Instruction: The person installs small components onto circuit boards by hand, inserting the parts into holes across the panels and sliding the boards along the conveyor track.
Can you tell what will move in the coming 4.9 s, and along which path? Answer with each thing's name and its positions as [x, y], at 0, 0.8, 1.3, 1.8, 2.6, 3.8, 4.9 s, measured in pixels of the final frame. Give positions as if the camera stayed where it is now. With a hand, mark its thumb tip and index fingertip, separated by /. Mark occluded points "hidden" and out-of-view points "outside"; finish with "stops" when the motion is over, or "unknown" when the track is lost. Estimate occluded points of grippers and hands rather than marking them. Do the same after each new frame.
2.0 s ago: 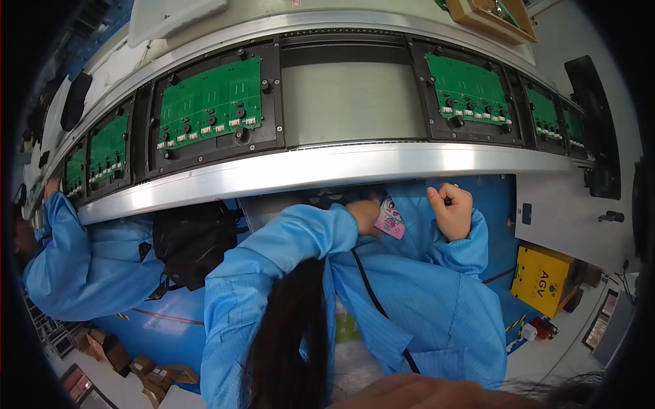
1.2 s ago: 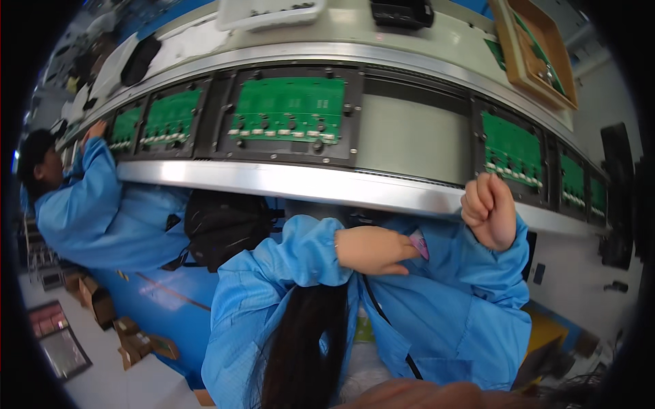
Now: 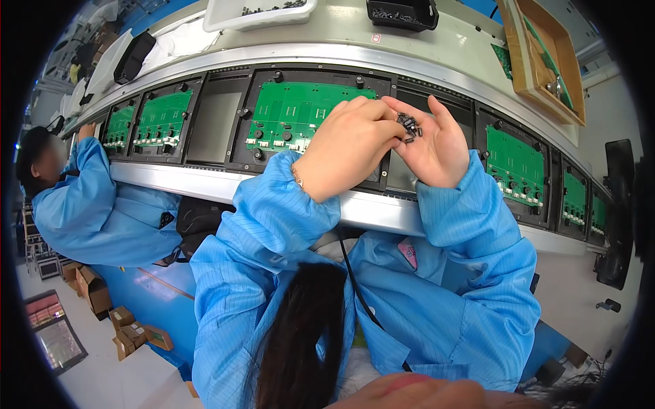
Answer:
handful of small black capacitors: [408, 127] [407, 121] [404, 118] [402, 119] [400, 116] [393, 120] [390, 110]
left hand: [388, 143]/[398, 134] [351, 137]/[358, 133] [352, 141]/[354, 137] [353, 142]/[355, 138] [352, 157]/[357, 140] [381, 131]/[381, 124] [320, 130]/[326, 126]
right hand: [430, 101]/[386, 104] [426, 93]/[385, 96] [424, 92]/[382, 93] [422, 90]/[379, 93] [419, 88]/[376, 90] [409, 91]/[367, 95] [410, 83]/[367, 84]

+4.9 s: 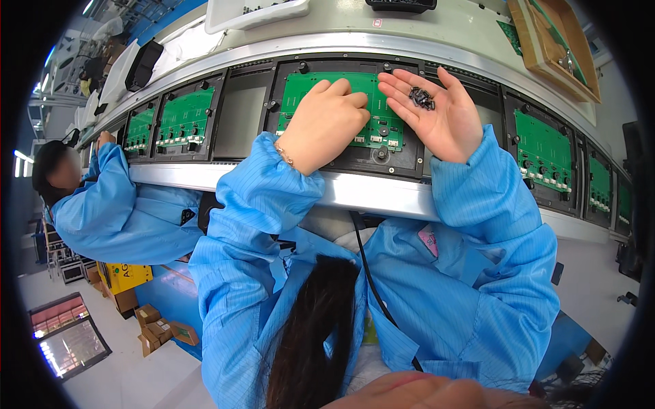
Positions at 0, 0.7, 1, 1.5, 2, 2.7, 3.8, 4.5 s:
handful of small black capacitors: [422, 98] [418, 98] [417, 97] [415, 97] [414, 95] [413, 92] hidden [403, 88]
left hand: [352, 122]/[358, 117] [354, 122]/[358, 117] [356, 123]/[361, 118] [357, 122]/[359, 118] [358, 121]/[359, 118] [355, 133]/[356, 122] [345, 114]/[347, 112] [347, 108]/[352, 99]

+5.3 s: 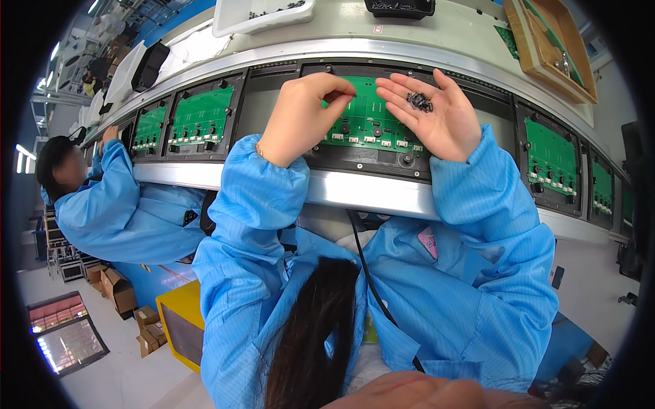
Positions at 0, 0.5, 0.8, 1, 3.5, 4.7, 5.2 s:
handful of small black capacitors: [420, 102] [421, 100] [420, 99] [419, 99] hidden [407, 89] [409, 85]
left hand: [348, 101]/[353, 93] [350, 124]/[356, 120] [349, 125]/[356, 122] [348, 125]/[354, 122] [341, 115]/[348, 114] [349, 118]/[348, 121] [339, 127]/[345, 125]

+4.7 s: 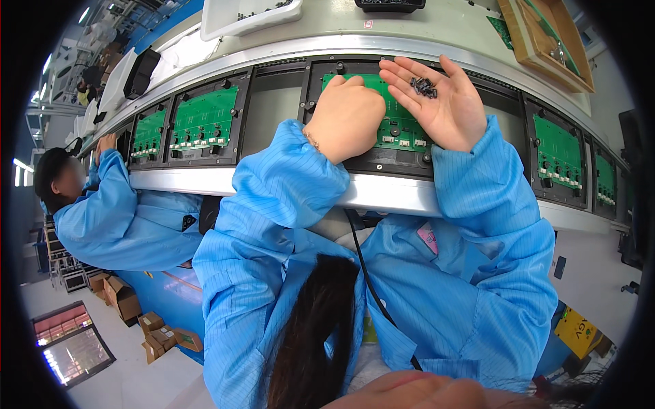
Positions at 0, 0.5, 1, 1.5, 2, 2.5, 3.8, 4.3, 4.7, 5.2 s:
handful of small black capacitors: [424, 87] [426, 84] [425, 82] [411, 91] [405, 92] [407, 90] [404, 88] [400, 88] [398, 87] [394, 87]
left hand: [363, 117]/[362, 120] [354, 126]/[359, 124] [368, 130]/[370, 128] [385, 99]/[384, 91] [377, 98]/[379, 89] [332, 112]/[335, 104] [341, 120]/[344, 120] [340, 122]/[343, 122] [330, 112]/[336, 109] [327, 115]/[332, 113]
right hand: [441, 58]/[397, 60] [443, 56]/[400, 56] [443, 54]/[401, 54] [433, 58]/[384, 68] [426, 59]/[376, 71] [425, 58]/[378, 66] [423, 56]/[375, 64] unknown

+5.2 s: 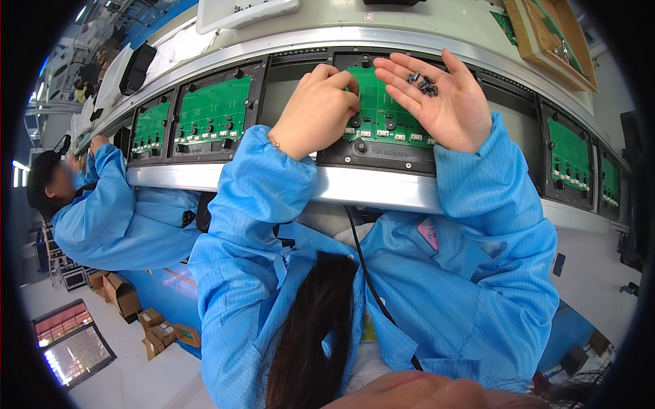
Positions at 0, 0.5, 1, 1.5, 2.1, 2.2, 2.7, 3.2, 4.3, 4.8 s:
green circuit board in black carrier: [402, 107] [402, 107] [402, 107] [402, 107] [436, 117] [460, 117] [473, 124] stops
green circuit board in black carrier: [212, 110] [212, 110] [212, 110] [212, 110] [209, 116] [212, 117] [220, 118] [216, 120] [248, 115] [248, 115]
handful of small black capacitors: [423, 84] [427, 79] [429, 75] hidden hidden hidden hidden [324, 107] [335, 105] [335, 105]
left hand: [348, 109]/[353, 107] [356, 129]/[363, 122] [351, 124]/[363, 109] [307, 100]/[314, 85] [236, 159]/[231, 144] [239, 163]/[234, 147] [280, 164]/[275, 145] [274, 137]/[273, 121] [277, 119]/[280, 114] [287, 125]/[293, 121]
right hand: [446, 52]/[393, 56] [449, 49]/[396, 49] [450, 45]/[401, 45] [337, 154]/[339, 152] [367, 158]/[368, 152] [395, 160]/[396, 152] [373, 129]/[365, 129] [327, 72]/[301, 88] [341, 72]/[312, 89] [340, 70]/[311, 87]

